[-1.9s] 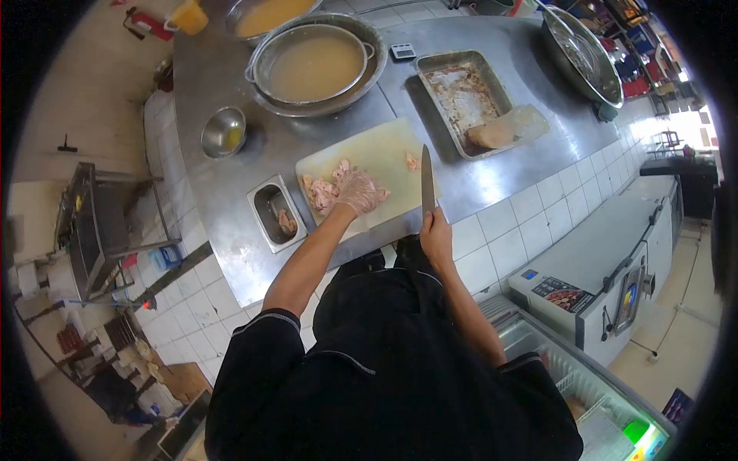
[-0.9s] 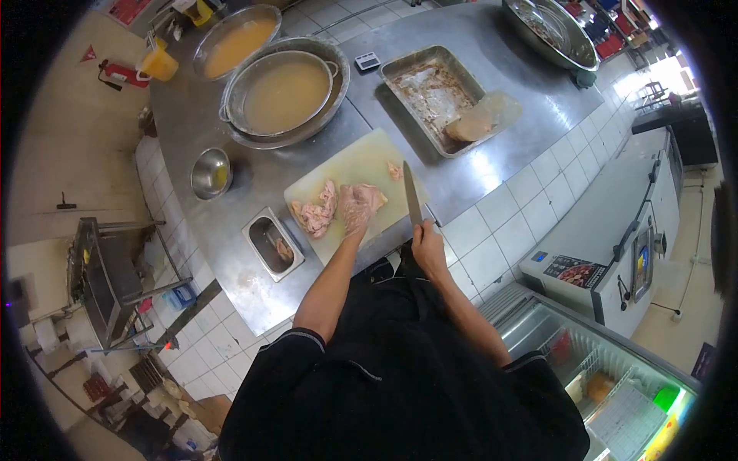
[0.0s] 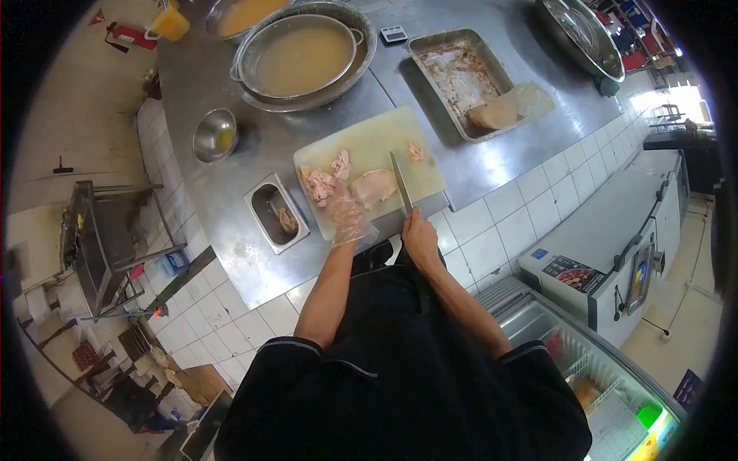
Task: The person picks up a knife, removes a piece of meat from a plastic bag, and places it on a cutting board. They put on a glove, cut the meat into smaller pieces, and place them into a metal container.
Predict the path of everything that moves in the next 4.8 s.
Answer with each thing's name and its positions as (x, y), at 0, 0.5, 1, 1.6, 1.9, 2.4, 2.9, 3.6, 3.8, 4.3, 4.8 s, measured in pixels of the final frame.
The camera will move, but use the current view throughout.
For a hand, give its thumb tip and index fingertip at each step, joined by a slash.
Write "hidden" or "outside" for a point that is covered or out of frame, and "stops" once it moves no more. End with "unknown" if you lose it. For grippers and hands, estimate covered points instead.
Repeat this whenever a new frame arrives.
kitchen knife: (405, 194) (388, 161) (387, 163) (404, 202) (407, 181) (389, 160) (420, 199) (424, 167) (425, 166) (431, 168) (393, 149)
raw meat fillet: (374, 187) (372, 188) (371, 189) (376, 186) (377, 185) (376, 186) (374, 185) (379, 176) (384, 163) (388, 166) (379, 169)
left hand: (354, 188)/(344, 186) (385, 192)/(384, 179) (381, 188)/(382, 176) (383, 188)/(383, 177) (381, 188)/(383, 174) (389, 187)/(385, 178) (390, 185)/(385, 177) (378, 171)/(373, 169) (393, 156)/(385, 157) (372, 163)/(366, 160) (385, 170)/(381, 162)
right hand: (408, 218)/(414, 218) (393, 186)/(398, 185) (391, 190)/(394, 187) (407, 225)/(413, 224) (412, 209)/(417, 208) (404, 182)/(408, 179) (433, 220)/(437, 217) (429, 188)/(434, 185) (429, 186)/(433, 183) (436, 188)/(439, 190) (401, 171)/(406, 169)

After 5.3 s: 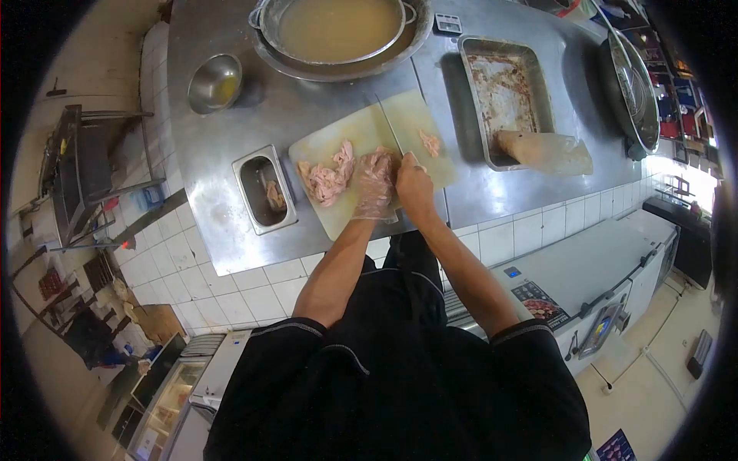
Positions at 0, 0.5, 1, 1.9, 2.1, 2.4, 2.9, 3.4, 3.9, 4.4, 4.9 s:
kitchen knife: (397, 139) (418, 201) (436, 171) (399, 145) (399, 150) (400, 170) (397, 214) (417, 178) (401, 148) (403, 206) (419, 170)
right hand: (403, 167)/(407, 165) (423, 232)/(428, 230) (436, 194)/(441, 194) (395, 171)/(399, 170) (393, 178)/(398, 174) (391, 200)/(398, 191) (393, 240)/(399, 241) (411, 204)/(417, 204) (398, 173)/(403, 172) (398, 233)/(404, 233) (414, 195)/(420, 195)

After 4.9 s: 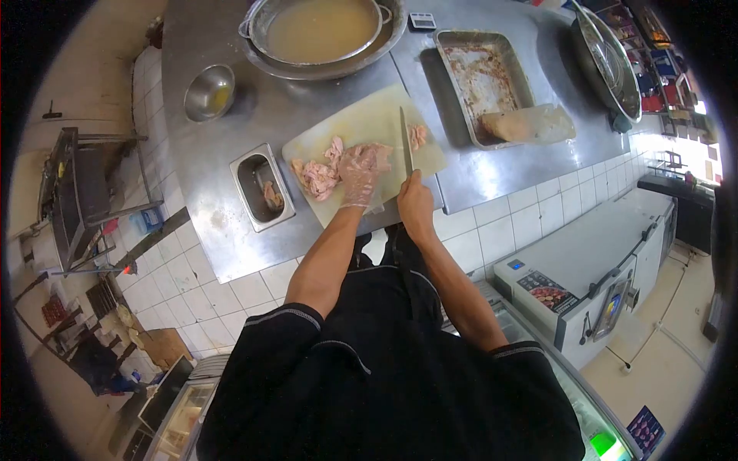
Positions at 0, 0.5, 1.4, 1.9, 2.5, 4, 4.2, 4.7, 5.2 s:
kitchen knife: (408, 156) (387, 134) (387, 131) (473, 169) (483, 161) (449, 171) (448, 172) (469, 180) (472, 178)
raw meat fillet: (372, 158) (365, 159) (368, 159) (392, 155) (373, 157) (373, 157) (373, 157) (372, 158) (399, 135)
pile of meat trimmings: (419, 136) (419, 136) (419, 136) (419, 136) (407, 122) (255, 187) (267, 189) stops
left hand: (377, 155)/(377, 148) (374, 156)/(374, 151) (377, 155)/(377, 150) (415, 156)/(404, 137) (423, 125)/(417, 121) (267, 176)/(261, 165) (362, 156)/(355, 148) (382, 150)/(369, 150) (416, 131)/(405, 136)
right hand: (406, 179)/(412, 180) (387, 161)/(393, 158) (392, 155)/(397, 151) (479, 196)/(481, 199) (488, 185)/(490, 187) (456, 192)/(459, 195) (453, 194)/(457, 198) (471, 202)/(472, 200) (473, 201)/(475, 201)

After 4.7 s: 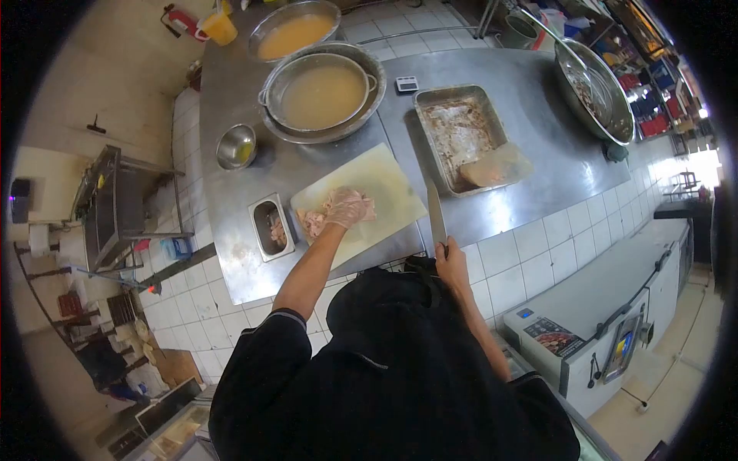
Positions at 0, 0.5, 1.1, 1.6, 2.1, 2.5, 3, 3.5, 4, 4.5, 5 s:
kitchen knife: (438, 224) (440, 222) (399, 213) (406, 214) (383, 184) (381, 186) (410, 219) (387, 186) (380, 184) (400, 203) (395, 198)
raw meat fillet: (361, 209) (375, 188) (378, 202) stops
left hand: (369, 202)/(359, 202) (388, 184)/(381, 189) (375, 198)/(368, 199) (367, 204)/(365, 195) (384, 210)/(384, 199) (381, 211)/(381, 200) (380, 207)/(381, 199) stops
right hand: (439, 244)/(443, 242) (440, 242)/(445, 242) (404, 231)/(409, 232) (409, 234)/(414, 234) (392, 204)/(397, 199) (391, 204)/(394, 195) (422, 241)/(425, 235) (400, 206)/(404, 201) (394, 204)/(395, 195) (412, 225)/(415, 218) (406, 220)/(409, 214)

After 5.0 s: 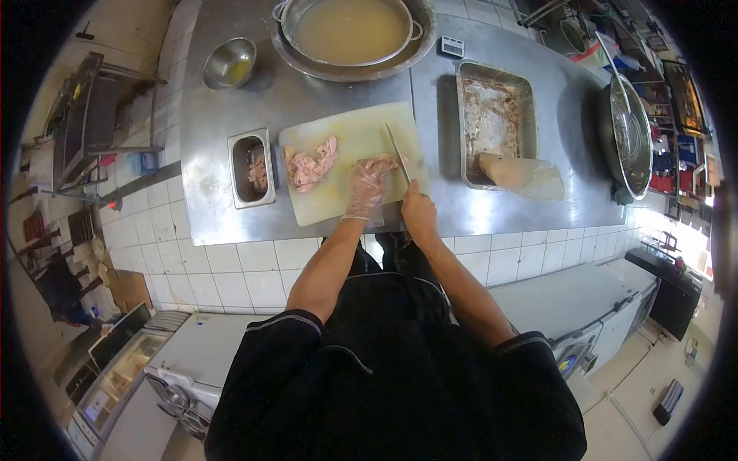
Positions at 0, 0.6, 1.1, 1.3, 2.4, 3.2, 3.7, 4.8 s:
kitchen knife: (402, 166) (390, 158) (386, 150) (387, 155) (387, 193) (398, 171) (386, 179) (375, 167)
raw meat fillet: (379, 166) (372, 168) (367, 170) (367, 171) (369, 172) (372, 174) (365, 185) (354, 187)
small meat scraps: (405, 161) (406, 164) (406, 164) (406, 164) (406, 164) (406, 179) (395, 189) (395, 189)
left hand: (385, 170)/(392, 162) (374, 178)/(381, 168) (376, 176)/(380, 167) (375, 174)/(378, 168) (376, 175)/(378, 171) (370, 190)/(371, 185) (364, 214)/(370, 191) (358, 204)/(366, 187)
right hand: (408, 194)/(413, 188) (387, 182)/(393, 181) (383, 177)/(388, 173) (382, 182)/(389, 176) (379, 224)/(387, 216) (393, 194)/(408, 177) (383, 202)/(393, 192) (370, 197)/(380, 182)

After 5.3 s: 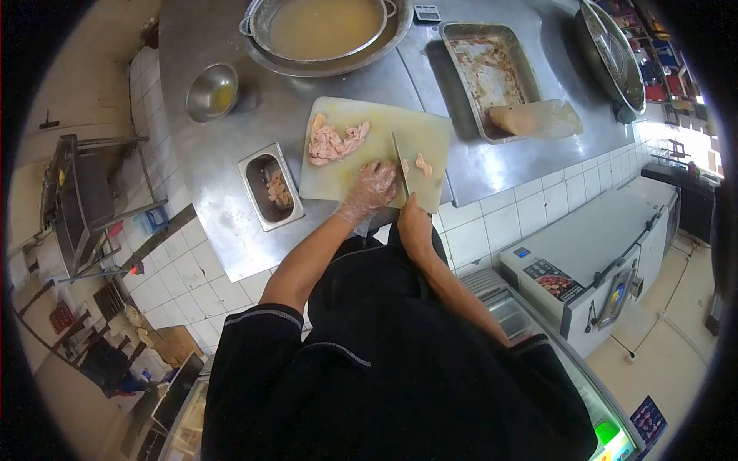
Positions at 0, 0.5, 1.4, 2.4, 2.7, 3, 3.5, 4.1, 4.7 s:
kitchen knife: (405, 176) (397, 155) (398, 147) (397, 152) (407, 179) (406, 171) (397, 152) (408, 156) (397, 131)
raw meat fillet: (384, 174) (386, 172) (384, 167) (384, 168) (384, 168) (383, 167) (383, 160) (384, 160) (388, 156)
left hand: (394, 187)/(394, 168) (397, 187)/(399, 167) (389, 190)/(397, 160) (390, 191)/(396, 163) (389, 190)/(396, 163) (391, 188)/(396, 162) (397, 180)/(395, 152) stops
right hand: (405, 207)/(410, 204) (404, 185)/(407, 181) (406, 176)/(409, 171) (406, 182)/(408, 176) (411, 204)/(415, 201) (411, 198)/(414, 194) (411, 177)/(412, 170) (425, 182)/(425, 175) (409, 153)/(411, 146)

